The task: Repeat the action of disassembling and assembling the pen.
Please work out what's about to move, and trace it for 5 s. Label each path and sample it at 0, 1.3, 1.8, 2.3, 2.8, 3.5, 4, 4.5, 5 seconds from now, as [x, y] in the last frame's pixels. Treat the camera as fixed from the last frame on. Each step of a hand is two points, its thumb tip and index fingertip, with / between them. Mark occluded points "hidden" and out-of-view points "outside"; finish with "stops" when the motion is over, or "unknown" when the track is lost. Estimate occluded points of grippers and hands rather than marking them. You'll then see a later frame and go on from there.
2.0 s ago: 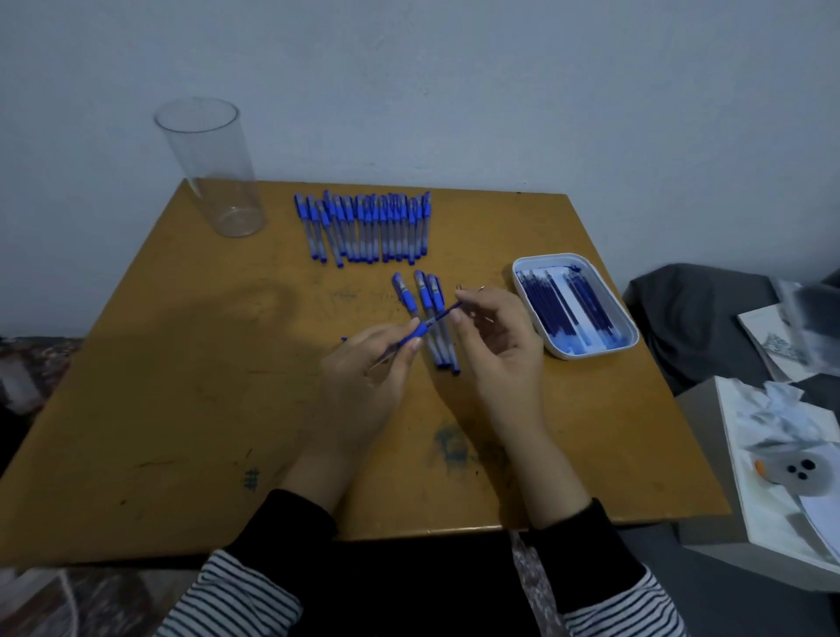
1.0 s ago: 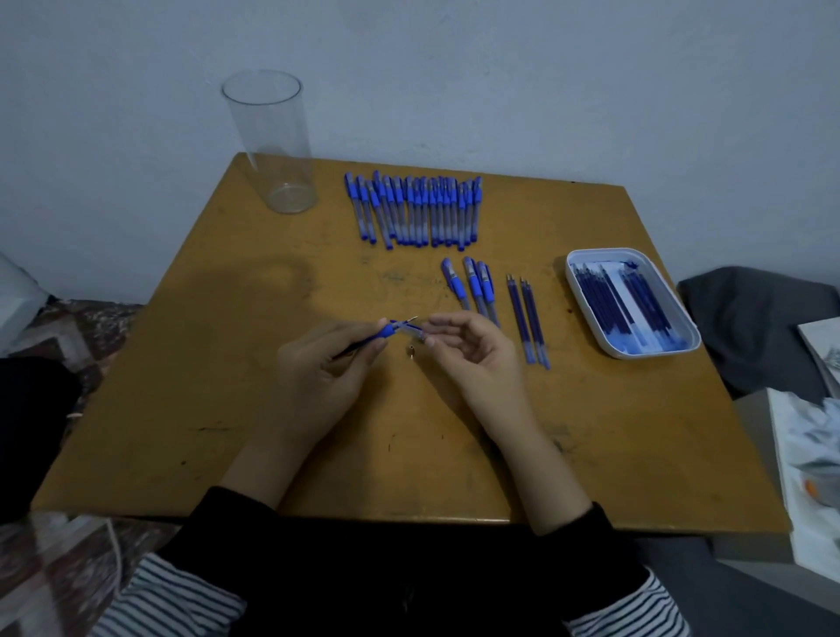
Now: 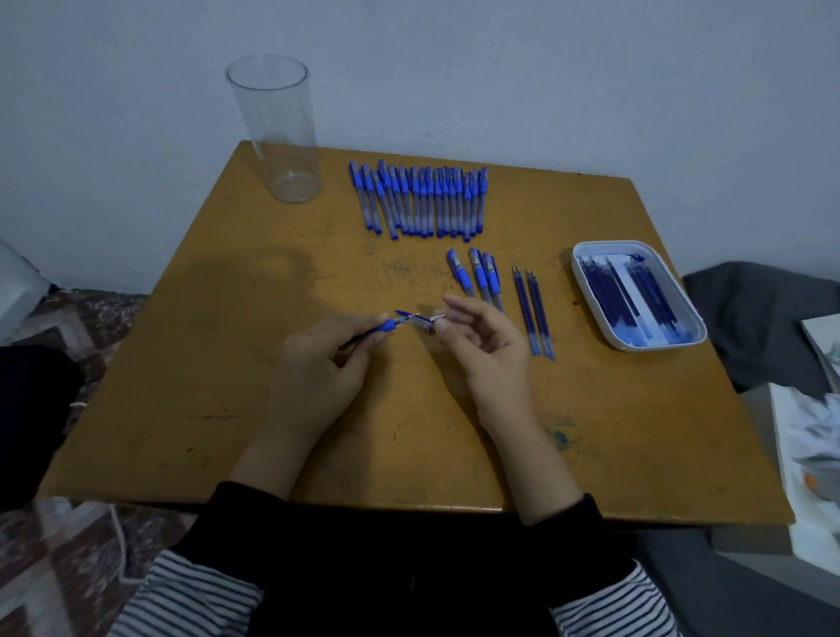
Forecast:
clear pen barrel with blue grip: [364, 336] [376, 344] [378, 346] [377, 345] [379, 345] [377, 343] [354, 332] [356, 332] [373, 337]
metal pen tip cone: [437, 318] [416, 335] [418, 336] [422, 333] [422, 334] [420, 331] [394, 310] [397, 312] hidden
left hand: [375, 334]/[380, 314] [387, 344]/[390, 326] [388, 344]/[391, 329] [386, 342]/[391, 324] [386, 343]/[391, 327] [384, 341]/[387, 325] [363, 327]/[368, 309] [366, 330]/[371, 309] [378, 334]/[383, 315]
right hand: [438, 325]/[442, 300] [416, 328]/[412, 332] [420, 329]/[413, 332] [413, 338]/[416, 316] [421, 339]/[416, 320] [422, 337]/[419, 324] [426, 329]/[429, 309] [435, 321]/[432, 309] [429, 323]/[424, 304]

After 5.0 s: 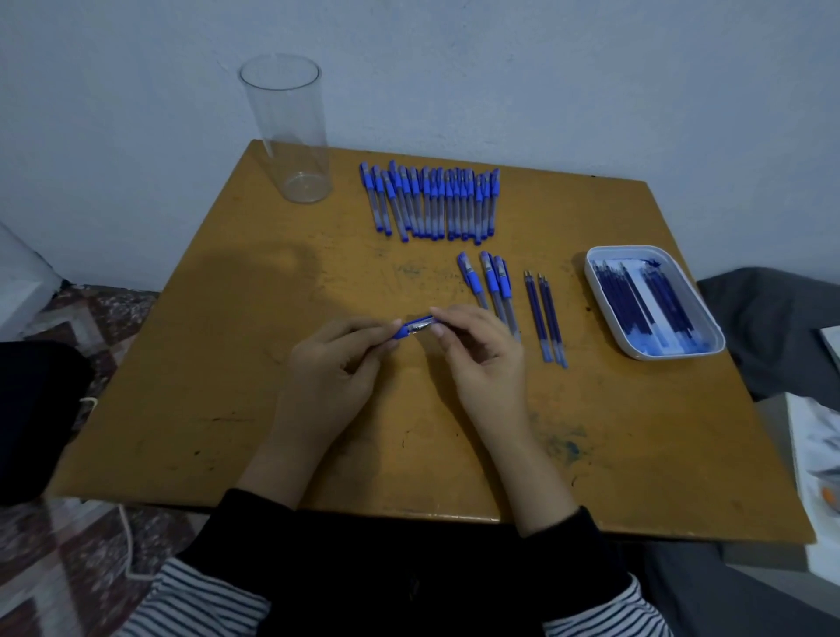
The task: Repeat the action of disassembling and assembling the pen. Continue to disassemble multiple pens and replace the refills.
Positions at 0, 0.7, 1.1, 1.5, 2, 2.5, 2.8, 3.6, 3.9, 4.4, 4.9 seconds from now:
clear pen barrel with blue grip: [382, 341] [377, 341] [383, 333] [455, 311] [469, 291] stops
clear pen cap with blue clip: [420, 323] [419, 321] [431, 311] [472, 257] [461, 245] [457, 253] [456, 258] stops
clear pen cap with blue clip: [496, 176] [496, 176] [496, 176] [496, 176] [496, 176] [496, 176] [496, 176] [497, 170] [501, 171] [506, 175] [475, 153]
left hand: [387, 338]/[392, 319] [382, 333]/[385, 316] [395, 331]/[397, 307] [403, 280]/[405, 259] [424, 279]/[413, 243] [425, 280]/[416, 244] [425, 280]/[416, 243] [436, 237]/[425, 212] [433, 239]/[426, 205] [433, 239]/[426, 205] [442, 211]/[441, 179]
right hand: [439, 328]/[435, 309] [432, 330]/[436, 311] [439, 325]/[448, 306] [473, 256]/[477, 250] [456, 242]/[457, 238] [453, 249]/[454, 243] [450, 251]/[451, 245] [488, 209]/[490, 196] [492, 213]/[494, 199] [502, 213]/[505, 202] [481, 241]/[484, 217]

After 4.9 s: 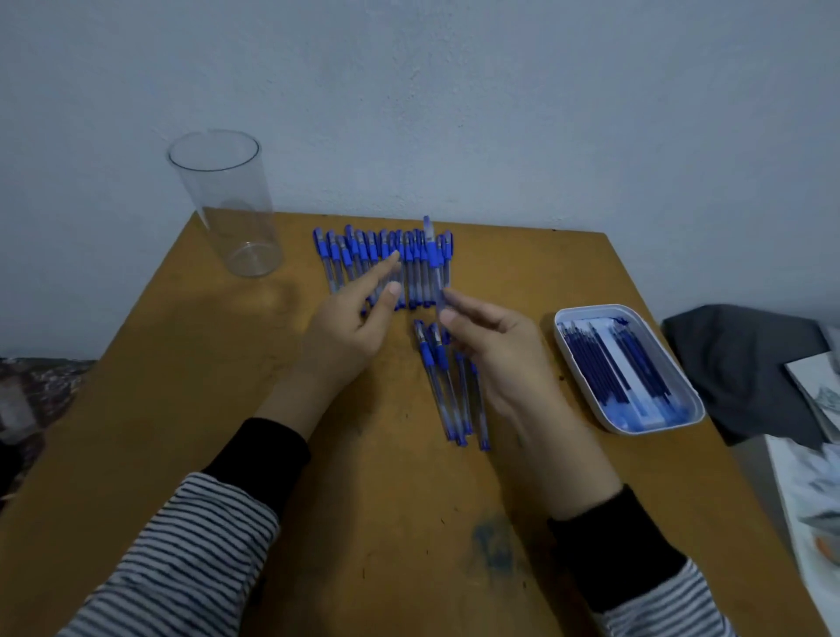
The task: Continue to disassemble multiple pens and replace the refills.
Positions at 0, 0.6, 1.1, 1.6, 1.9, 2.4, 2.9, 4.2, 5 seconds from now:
clear pen barrel with blue grip: [437, 276] [363, 367] [362, 456] [369, 457] [366, 455] [365, 457] [366, 460] [309, 419] [331, 434]
clear pen cap with blue clip: [428, 230] [380, 302] [410, 421] [409, 431] [407, 429] [406, 428] [407, 428] [382, 414] [374, 421]
metal pen tip cone: hidden hidden hidden hidden hidden hidden hidden [354, 394] [383, 415]
left hand: [398, 288]/[396, 252] [372, 340]/[366, 298] [384, 457]/[385, 425] [384, 458]/[389, 434] [381, 452]/[390, 428] [379, 457]/[389, 422] [378, 454]/[394, 417] [318, 417]/[330, 391] [337, 432]/[347, 410]
right hand: [442, 318]/[443, 292] [436, 380]/[438, 356] [412, 418]/[422, 391] [413, 422]/[425, 426] [414, 419]/[421, 419] [414, 419]/[419, 422] [418, 414]/[423, 413] [389, 421]/[389, 403] [393, 427]/[394, 385]

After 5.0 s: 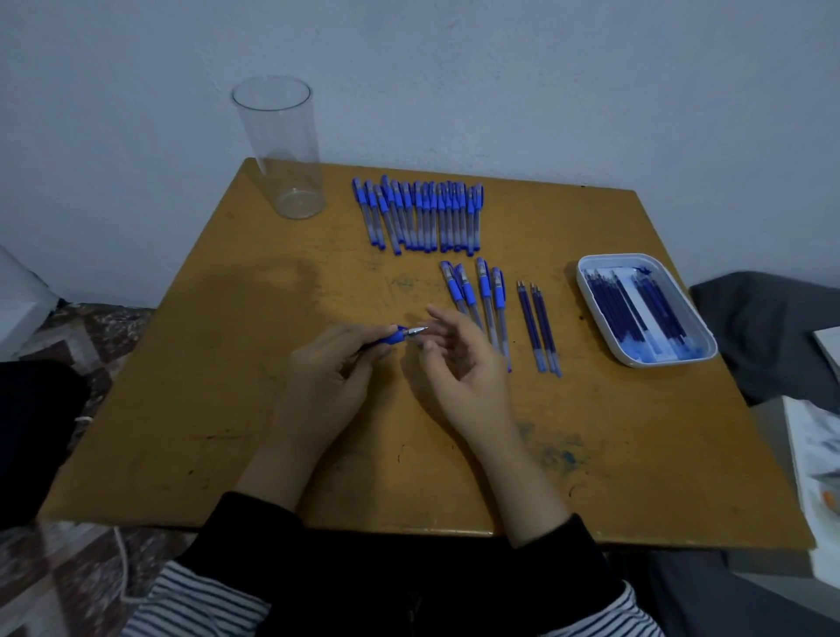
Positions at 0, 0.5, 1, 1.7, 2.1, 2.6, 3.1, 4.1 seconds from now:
clear pen barrel with blue grip: [373, 344] [382, 356] [379, 352] [379, 353] [378, 351] [375, 350] [355, 339] [374, 352]
metal pen tip cone: [417, 331] [425, 346] [424, 342] [424, 341] [423, 340] [429, 337] [421, 355] hidden
blue ink refill: hidden hidden hidden hidden hidden hidden [396, 320] [421, 340]
left hand: [377, 343]/[386, 325] [376, 350]/[395, 335] [380, 347]/[395, 332] [381, 348]/[396, 334] [378, 346]/[393, 331] [377, 345]/[392, 331] [354, 335]/[369, 318] [379, 348]/[394, 333]
right hand: [426, 342]/[428, 306] [422, 346]/[412, 340] [421, 344]/[417, 335] [419, 344]/[416, 339] [420, 346]/[413, 336] [428, 341]/[424, 329] [427, 358]/[416, 349] [423, 345]/[427, 311]

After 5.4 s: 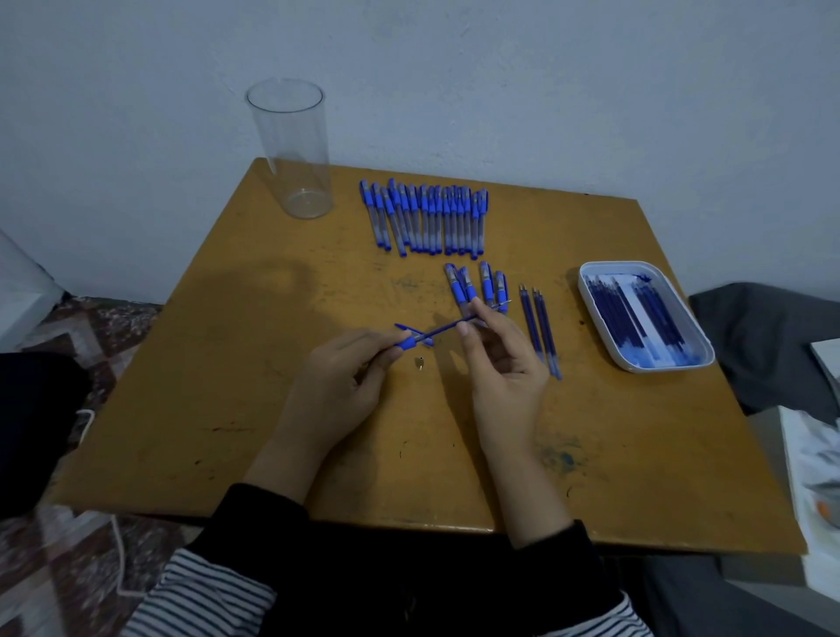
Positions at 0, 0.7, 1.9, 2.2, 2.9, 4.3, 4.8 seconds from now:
clear pen barrel with blue grip: [383, 352] [433, 334] [496, 340] [526, 347] [538, 353] [529, 341] [528, 340]
blue ink refill: [446, 327] [571, 336] [560, 331] stops
blue ink refill: hidden hidden hidden hidden [652, 313] [626, 302] [639, 288]
left hand: [392, 346]/[403, 332] [443, 329]/[452, 312] [503, 338]/[511, 316] [538, 337]/[546, 318] [551, 346]/[561, 323] [542, 334]/[545, 313] [541, 334]/[544, 311]
right hand: [466, 329]/[476, 298] [584, 309]/[586, 278] [585, 311]/[578, 298] [660, 312]/[651, 300] [644, 328]/[638, 314] [607, 312]/[620, 296] [609, 306]/[617, 293]

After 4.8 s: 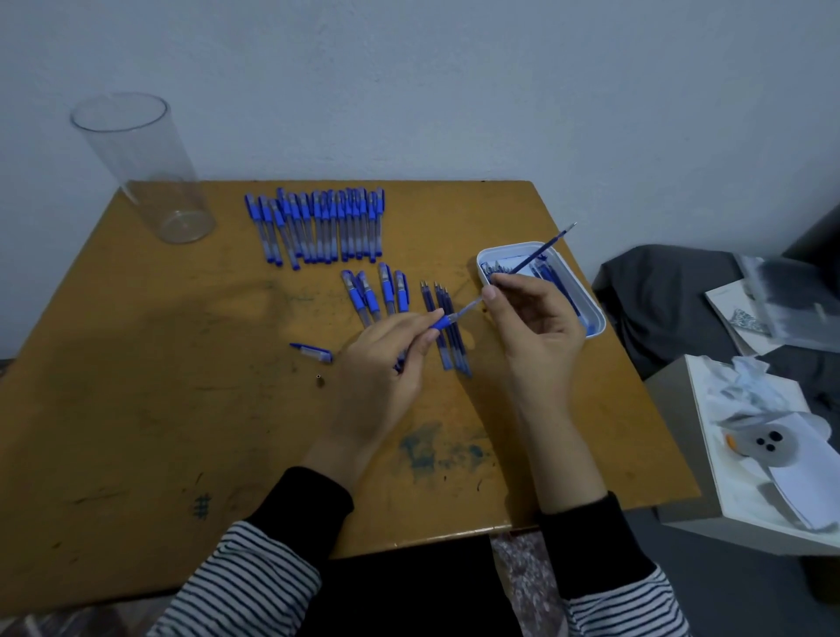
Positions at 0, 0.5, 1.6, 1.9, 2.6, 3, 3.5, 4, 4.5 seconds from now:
clear pen barrel with blue grip: [421, 339] [416, 340] [359, 346] [309, 353] [259, 373] [258, 375] [264, 379] [271, 386] [276, 386]
metal pen tip cone: [320, 381] [320, 381] [320, 381] [320, 381] [314, 384] [319, 379] [331, 346] [317, 364] [322, 367]
blue ink refill: [513, 272] [485, 296] [397, 325] [352, 331] [302, 347] [302, 348] [307, 356] hidden hidden
left hand: [432, 331]/[434, 307] [427, 329]/[428, 305] [368, 340]/[373, 315] [317, 350]/[320, 325] [263, 369]/[269, 346] [263, 372]/[270, 348] [267, 375]/[277, 353] [279, 381]/[286, 360] [282, 384]/[286, 364]
right hand: [489, 294]/[495, 280] [463, 311]/[478, 289] [411, 328]/[404, 312] [378, 344]/[374, 317] [310, 388]/[315, 367] [320, 383]/[315, 369] [337, 356]/[336, 339] [316, 366]/[315, 363] [316, 377]/[309, 359]

